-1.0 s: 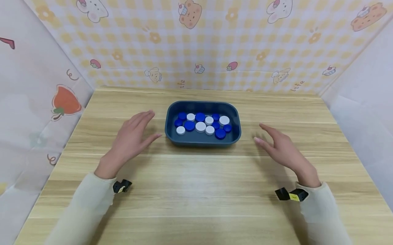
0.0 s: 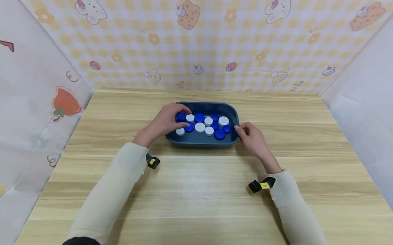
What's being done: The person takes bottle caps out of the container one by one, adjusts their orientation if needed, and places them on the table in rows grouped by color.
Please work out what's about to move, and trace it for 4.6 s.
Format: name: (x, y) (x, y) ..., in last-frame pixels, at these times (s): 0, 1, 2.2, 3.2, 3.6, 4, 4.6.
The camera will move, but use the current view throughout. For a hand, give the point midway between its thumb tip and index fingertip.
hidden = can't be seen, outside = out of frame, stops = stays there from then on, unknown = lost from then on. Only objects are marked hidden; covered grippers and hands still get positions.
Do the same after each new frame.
large white bottle cap: (200, 127) (200, 127) (199, 127) (187, 140) (182, 157) (179, 167) (180, 167)
left hand: (187, 119) (200, 128) (200, 127) (188, 144) (183, 159) (180, 170) (180, 170)

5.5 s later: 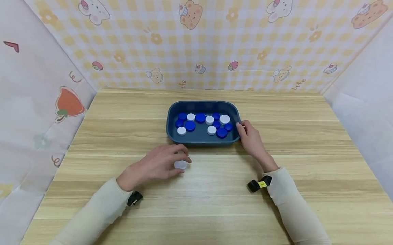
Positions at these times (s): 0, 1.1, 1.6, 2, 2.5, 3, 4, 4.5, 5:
large blue bottle cap: (190, 126) (190, 126) (191, 126) (191, 127) (192, 127) (196, 125) (183, 150) (178, 166) (178, 177)
left hand: (185, 168) (195, 125) (194, 127) (192, 128) (193, 130) (197, 127) (184, 154) (178, 171) (179, 183)

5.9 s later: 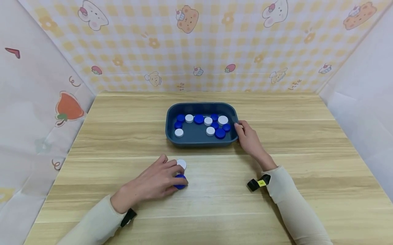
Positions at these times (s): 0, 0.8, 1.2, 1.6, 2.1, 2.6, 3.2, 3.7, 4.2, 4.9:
left hand: (180, 188) (179, 188) (180, 188) (184, 182) (196, 141) (205, 123) (209, 120) (210, 124) (209, 122) (209, 121)

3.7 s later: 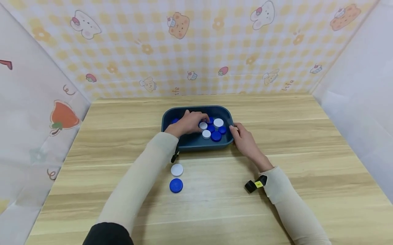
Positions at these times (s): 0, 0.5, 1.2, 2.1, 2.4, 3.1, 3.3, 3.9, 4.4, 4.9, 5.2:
small white bottle cap: (203, 125) (202, 124) (202, 123) (197, 159) (195, 169) (193, 172) stops
left hand: (205, 127) (204, 124) (203, 124) (198, 163) (195, 173) (195, 177) stops

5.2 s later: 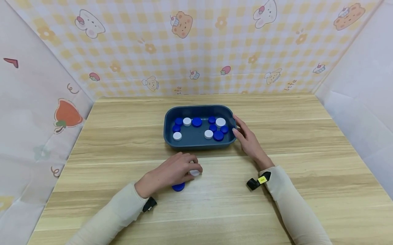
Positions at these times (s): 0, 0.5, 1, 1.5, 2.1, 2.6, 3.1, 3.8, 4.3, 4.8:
small white bottle cap: (209, 134) (209, 134) (209, 134) (209, 134) (209, 134) (209, 134) (207, 135) (207, 135) (206, 131) (213, 151)
left hand: (195, 177) (204, 162) (203, 173) (195, 173) (210, 139) (210, 134) (209, 138) (209, 137) (208, 135) (215, 156)

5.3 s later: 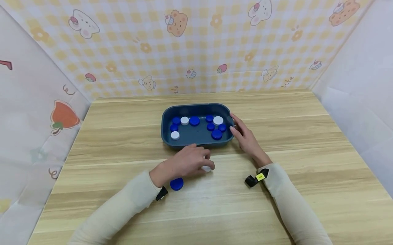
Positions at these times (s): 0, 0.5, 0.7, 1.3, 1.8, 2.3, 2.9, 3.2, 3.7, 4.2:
small blue bottle cap: (211, 127) (211, 127) (211, 127) (211, 127) (211, 127) (211, 127) (211, 127) (209, 128) (209, 127) (201, 124)
left hand: (208, 172) (204, 173) (204, 173) (204, 172) (212, 146) (213, 124) (212, 128) (211, 130) (210, 130) (202, 126)

